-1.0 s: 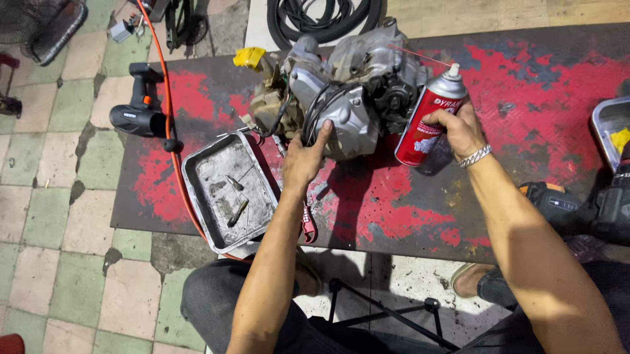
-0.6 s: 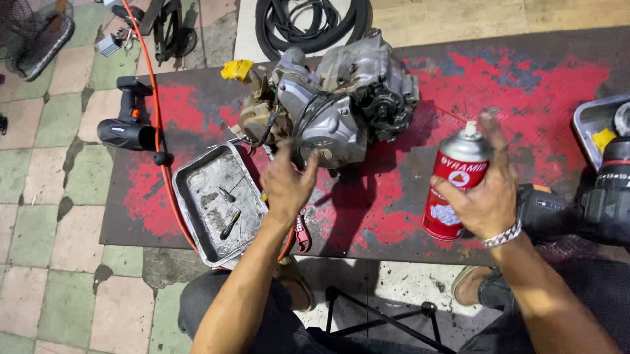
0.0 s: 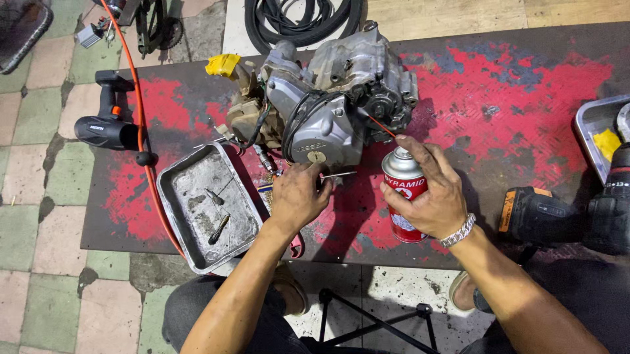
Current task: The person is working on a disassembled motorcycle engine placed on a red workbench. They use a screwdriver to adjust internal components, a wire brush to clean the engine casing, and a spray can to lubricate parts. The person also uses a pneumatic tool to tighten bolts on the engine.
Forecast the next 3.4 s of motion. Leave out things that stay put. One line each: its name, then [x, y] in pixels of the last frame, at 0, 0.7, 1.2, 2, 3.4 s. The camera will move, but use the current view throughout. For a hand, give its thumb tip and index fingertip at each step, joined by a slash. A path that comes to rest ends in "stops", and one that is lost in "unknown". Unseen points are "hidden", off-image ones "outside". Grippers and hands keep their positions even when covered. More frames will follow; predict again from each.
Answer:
red spray can: [407, 194] [405, 191] [416, 204] [424, 202] [436, 193]
right hand: [384, 187]/[401, 138] [381, 185]/[402, 134] [392, 199]/[407, 146] [400, 196]/[413, 146] [413, 183]/[432, 137]

